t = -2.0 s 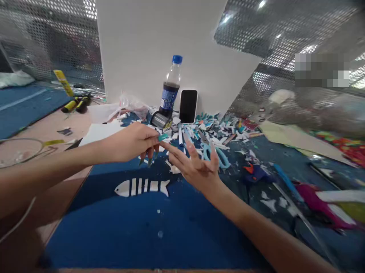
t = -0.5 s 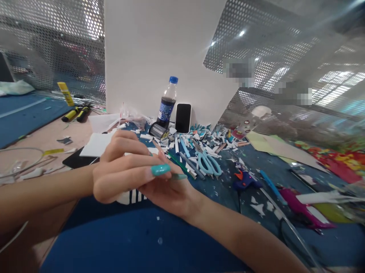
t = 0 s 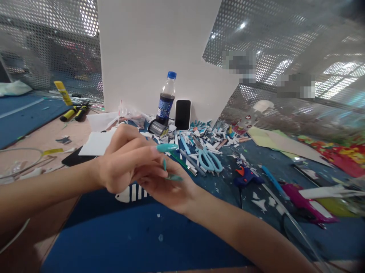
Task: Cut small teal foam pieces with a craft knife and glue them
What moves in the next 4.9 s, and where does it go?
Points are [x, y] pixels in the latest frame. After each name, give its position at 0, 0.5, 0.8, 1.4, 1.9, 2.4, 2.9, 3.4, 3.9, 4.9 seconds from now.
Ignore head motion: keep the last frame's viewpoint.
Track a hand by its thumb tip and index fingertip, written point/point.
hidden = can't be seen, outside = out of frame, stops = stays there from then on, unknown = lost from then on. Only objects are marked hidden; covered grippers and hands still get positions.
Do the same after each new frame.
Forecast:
left hand: [160, 165]/[157, 165] [154, 182]/[152, 179] [160, 159]/[161, 148] [169, 167]/[188, 137] [164, 166]/[180, 156] [163, 173]/[175, 157] [160, 162]/[169, 154] [159, 157]/[165, 153] [162, 158]/[165, 152] [164, 163]/[155, 158]
right hand: [152, 147]/[155, 157] [150, 147]/[156, 154] [155, 145]/[161, 150] [160, 137]/[174, 155] [152, 150]/[161, 155] [151, 157]/[160, 155] [152, 152]/[161, 151] [153, 148]/[157, 145] [154, 149]/[161, 147] [154, 149]/[162, 152]

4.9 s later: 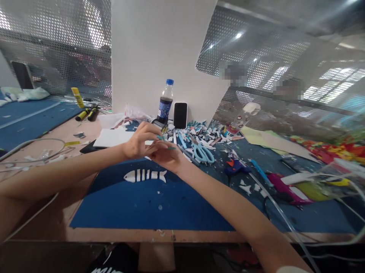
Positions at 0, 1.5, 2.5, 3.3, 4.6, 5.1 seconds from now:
black spool of clear fishing line: [159, 126] [159, 126] [159, 126] [159, 126] [156, 100] [158, 89]
left hand: [163, 147]/[157, 142] [150, 120]/[150, 124] [149, 132]/[147, 132] [152, 132]/[151, 125] [157, 98]/[163, 94] [155, 80]/[165, 85]
right hand: [156, 140]/[162, 142] [160, 140]/[165, 140] [165, 120]/[172, 119] [170, 124]/[176, 121] [190, 108]/[198, 101] [171, 103]/[163, 109]

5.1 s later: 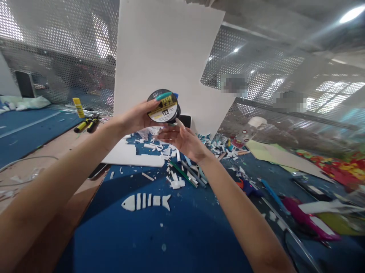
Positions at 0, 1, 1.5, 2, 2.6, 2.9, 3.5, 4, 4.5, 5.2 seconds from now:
black spool of clear fishing line: [163, 107] [155, 103] [159, 121] [154, 142] [170, 135] [171, 126] [156, 130] [150, 144] [149, 140] [150, 145]
left hand: [161, 98]/[170, 102] [152, 95]/[158, 99] [159, 116]/[162, 117] [156, 151]/[160, 137] [169, 132]/[177, 121] [170, 118]/[175, 114] [156, 130]/[162, 120] [150, 150]/[157, 139] [146, 145]/[155, 136] [165, 132]/[165, 132]
right hand: [179, 126]/[168, 130] [183, 133]/[193, 144] [226, 103]/[227, 115] [208, 112]/[205, 123] [194, 125]/[169, 134] [184, 134]/[156, 143] [183, 125]/[186, 137] [173, 136]/[182, 143] [186, 135]/[196, 142] [171, 112]/[175, 126]

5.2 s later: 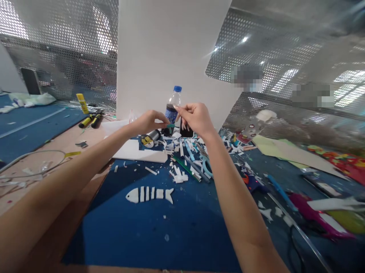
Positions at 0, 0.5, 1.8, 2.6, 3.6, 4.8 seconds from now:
left hand: [168, 126]/[168, 127] [166, 128]/[163, 131] [148, 97]/[148, 102] [160, 128]/[160, 131] [165, 118]/[165, 116] [164, 117]/[164, 113]
right hand: [174, 105]/[178, 119] [179, 98]/[180, 115] [175, 118]/[171, 135] [160, 125]/[160, 108] [171, 112]/[168, 125] [168, 114]/[170, 132]

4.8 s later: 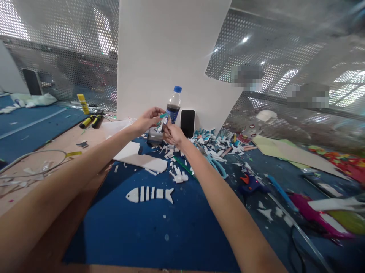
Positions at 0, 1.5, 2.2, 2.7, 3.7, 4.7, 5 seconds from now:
left hand: [164, 117]/[164, 114] [163, 116]/[161, 117] [164, 109]/[159, 117] [152, 83]/[151, 96] [150, 74]/[150, 88] [148, 98]/[144, 104] [158, 122]/[152, 126]
right hand: [168, 114]/[170, 132] [166, 120]/[165, 129] [170, 116]/[167, 127] [172, 124]/[172, 123] [157, 133]/[157, 133] [163, 128]/[165, 136] [183, 112]/[172, 111]

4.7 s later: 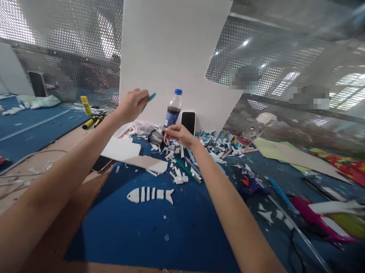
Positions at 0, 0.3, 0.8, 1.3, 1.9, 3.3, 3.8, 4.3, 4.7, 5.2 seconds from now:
left hand: [150, 101]/[146, 106] [158, 123]/[153, 128] [162, 98]/[154, 112] [163, 98]/[161, 108] [169, 119]/[166, 115] [163, 121]/[172, 113] [161, 119]/[167, 111] [160, 108]/[162, 104] [165, 122]/[161, 128] [160, 111]/[157, 120]
right hand: [164, 130]/[166, 138] [183, 114]/[172, 113] [159, 139]/[153, 117] [158, 118]/[159, 134] [177, 109]/[173, 122] [170, 116]/[172, 123] [166, 118]/[165, 128] [166, 119]/[168, 126] [166, 119]/[170, 125] [165, 115]/[167, 124]

